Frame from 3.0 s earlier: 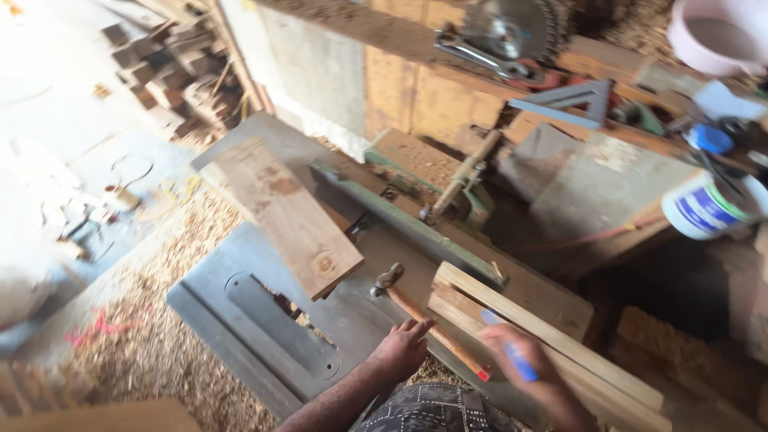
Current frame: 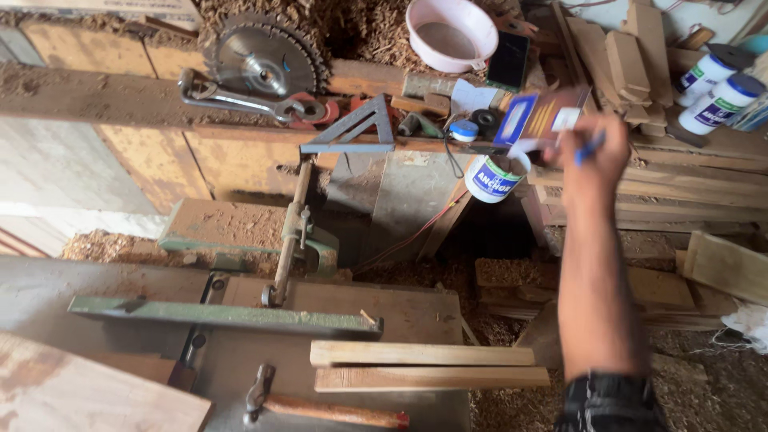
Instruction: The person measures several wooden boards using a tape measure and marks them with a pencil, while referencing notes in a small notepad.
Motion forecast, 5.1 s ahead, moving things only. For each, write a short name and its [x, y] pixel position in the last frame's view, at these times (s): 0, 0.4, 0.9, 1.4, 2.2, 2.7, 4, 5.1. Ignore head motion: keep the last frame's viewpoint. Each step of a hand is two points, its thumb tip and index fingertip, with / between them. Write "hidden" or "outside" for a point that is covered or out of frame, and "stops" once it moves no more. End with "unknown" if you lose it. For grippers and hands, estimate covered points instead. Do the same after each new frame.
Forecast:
small notepad with brown and blue cover: [540, 120] [373, 371] outside outside outside outside outside outside
blue pen: [587, 151] [440, 308] [391, 367] [397, 390] [391, 399] [420, 345] [448, 365] [439, 376]
left hand: [282, 418]/[268, 402] [269, 417]/[295, 373] [292, 391]/[333, 355] [271, 388]/[316, 364] [290, 382]/[330, 360] [294, 391]/[355, 370] [253, 408]/[345, 380] [249, 412]/[330, 369]
right hand: [563, 136]/[576, 127] [422, 317]/[429, 306] [363, 396]/[364, 369] outside/[366, 396] outside/[362, 407] [387, 362]/[394, 341] [426, 368]/[422, 355] [414, 380]/[410, 369]

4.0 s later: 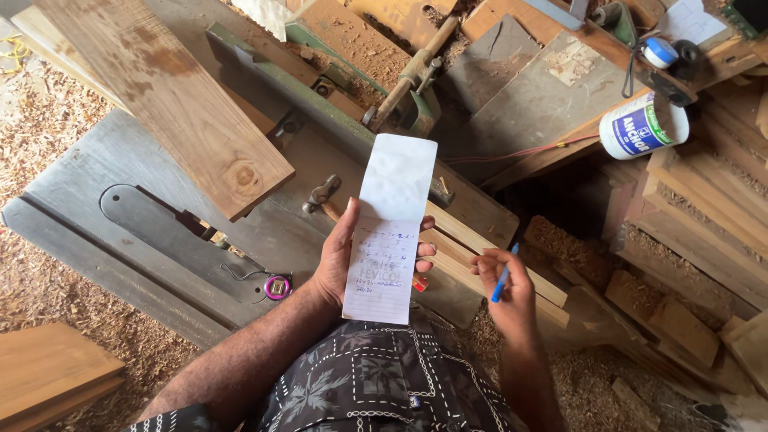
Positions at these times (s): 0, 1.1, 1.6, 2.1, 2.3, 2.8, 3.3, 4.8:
small notepad with brown and blue cover: [386, 240] [389, 239] [410, 247] [402, 263] [401, 265] [508, 153] [722, 35] hidden
blue pen: [504, 274] [494, 275] [488, 248] [447, 256] [445, 254] [543, 173] [646, 146] [574, 327]
tape measure with green blade: [277, 287] [277, 287] [277, 287] hidden hidden hidden hidden [482, 263]
left hand: [349, 195]/[430, 222] [348, 193]/[419, 207] [375, 203]/[438, 239] [379, 220]/[394, 206] [378, 225]/[388, 214] [335, 225]/[343, 215] unknown
right hand: [482, 265]/[483, 254] [470, 267]/[468, 257] [461, 249]/[461, 223] [417, 254]/[432, 250] [416, 251]/[434, 252] [520, 161]/[531, 168] [635, 123]/[636, 132] [548, 311]/[559, 307]

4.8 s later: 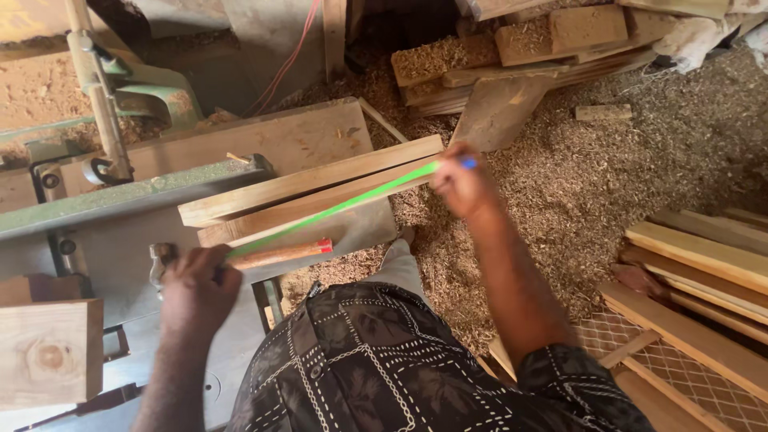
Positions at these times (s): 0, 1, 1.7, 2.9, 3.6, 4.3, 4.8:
blue pen: [467, 163] [486, 161] [415, 195] [318, 254] [272, 247] [265, 250] [265, 250]
tape measure with green blade: [330, 211] [325, 206] [293, 232] [314, 225] [310, 228] stops
left hand: [233, 269]/[234, 249] [202, 250]/[205, 244] [219, 241]/[225, 234] [206, 249]/[218, 241] [210, 249]/[218, 242] stops
right hand: [438, 171]/[444, 159] [470, 154]/[480, 149] [409, 183]/[385, 177] [290, 256]/[279, 252] [247, 253]/[240, 247] [243, 256]/[233, 248] [241, 256]/[234, 248]

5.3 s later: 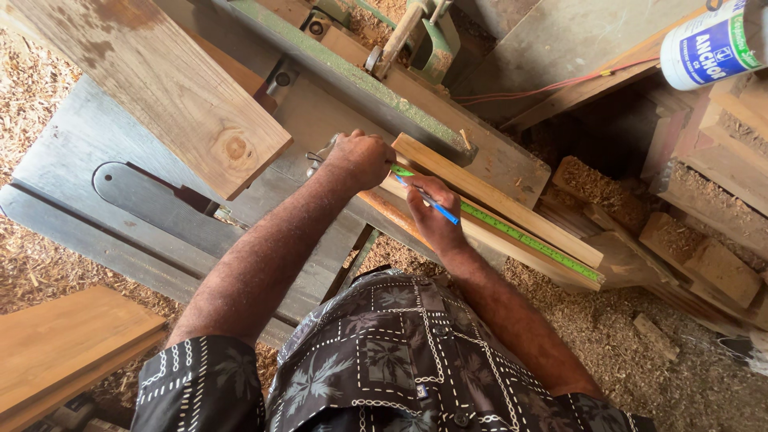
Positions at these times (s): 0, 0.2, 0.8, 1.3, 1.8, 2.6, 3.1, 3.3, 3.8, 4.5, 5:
blue pen: [430, 200] [429, 201] [439, 210] [579, 262] [619, 285] [613, 287] [624, 294] [624, 291] [628, 289] stops
tape measure with green blade: [490, 220] [490, 220] [518, 234] [477, 203] [549, 242] [549, 242] [516, 224] stops
left hand: [387, 164]/[391, 167] [387, 165]/[391, 166] [394, 174]/[391, 176] [381, 157]/[383, 151] [366, 141]/[366, 134] [367, 139]/[372, 131] [385, 144]/[392, 143] [383, 145]/[391, 144] stops
right hand: [408, 189]/[408, 180] [409, 190]/[408, 180] [424, 191]/[432, 178] [562, 244]/[558, 241] [600, 275]/[600, 268] [595, 273]/[594, 265] [605, 284]/[605, 273] [605, 281]/[606, 271] [607, 279]/[608, 269] stops

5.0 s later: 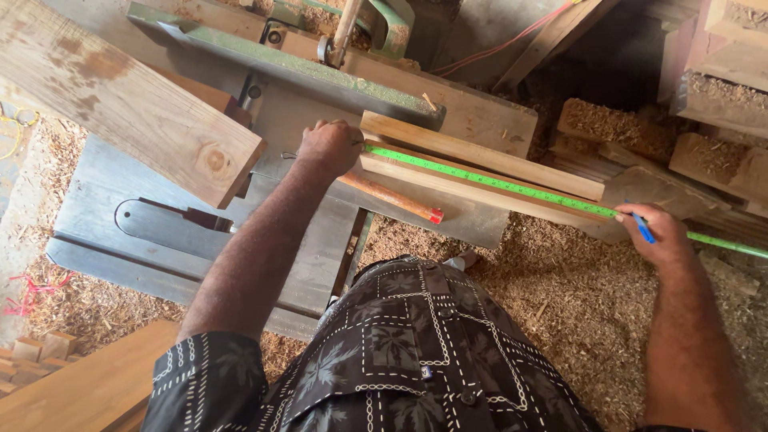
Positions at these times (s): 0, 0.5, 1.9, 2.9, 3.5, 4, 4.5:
blue pen: [642, 226] [642, 226] [647, 228] [403, 206] stops
tape measure with green blade: [504, 185] [506, 186] [507, 187] [536, 195] [540, 195] [543, 196] [549, 199]
right hand: [617, 219]/[618, 208] [616, 218]/[618, 208] [619, 221]/[621, 211] [404, 210]/[393, 189] [406, 211]/[401, 190] stops

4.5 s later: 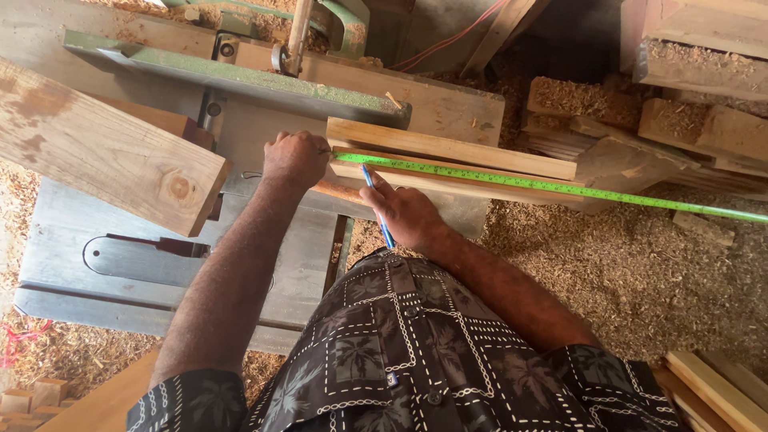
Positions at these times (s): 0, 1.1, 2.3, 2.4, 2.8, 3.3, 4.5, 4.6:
blue pen: [378, 208] [391, 209] [391, 209] [391, 209] [405, 210] [451, 183] [443, 178] [443, 176]
tape measure with green blade: [516, 182] [524, 183] [530, 182] [530, 183] [532, 181] [532, 184] [521, 182] [522, 181]
right hand: [378, 213]/[370, 194] [389, 215]/[385, 193] [392, 219]/[385, 195] [392, 218]/[385, 194] [403, 218]/[398, 195] [426, 178]/[418, 170] [416, 173]/[415, 167] [417, 171]/[415, 166]

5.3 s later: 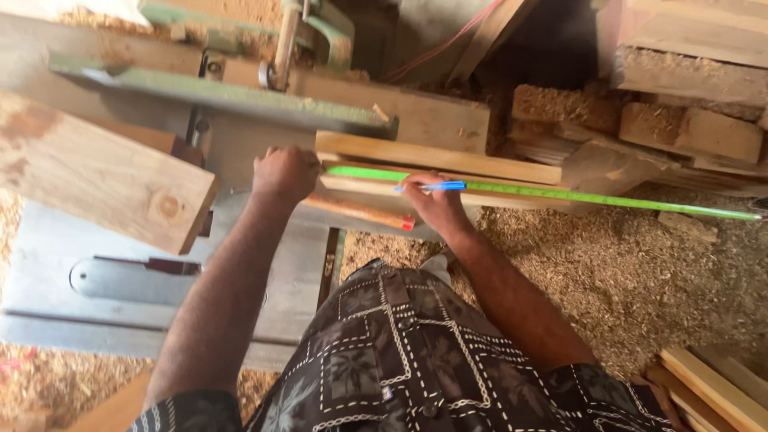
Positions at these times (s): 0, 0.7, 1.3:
blue pen: [434, 186] [577, 282] [563, 272]
tape measure with green blade: [516, 190] [515, 240] [518, 239]
left hand: [317, 167]/[316, 166] [319, 232]/[319, 228] [338, 247]/[340, 225]
right hand: [405, 186]/[404, 185] [575, 251]/[559, 246] [551, 235]/[531, 236]

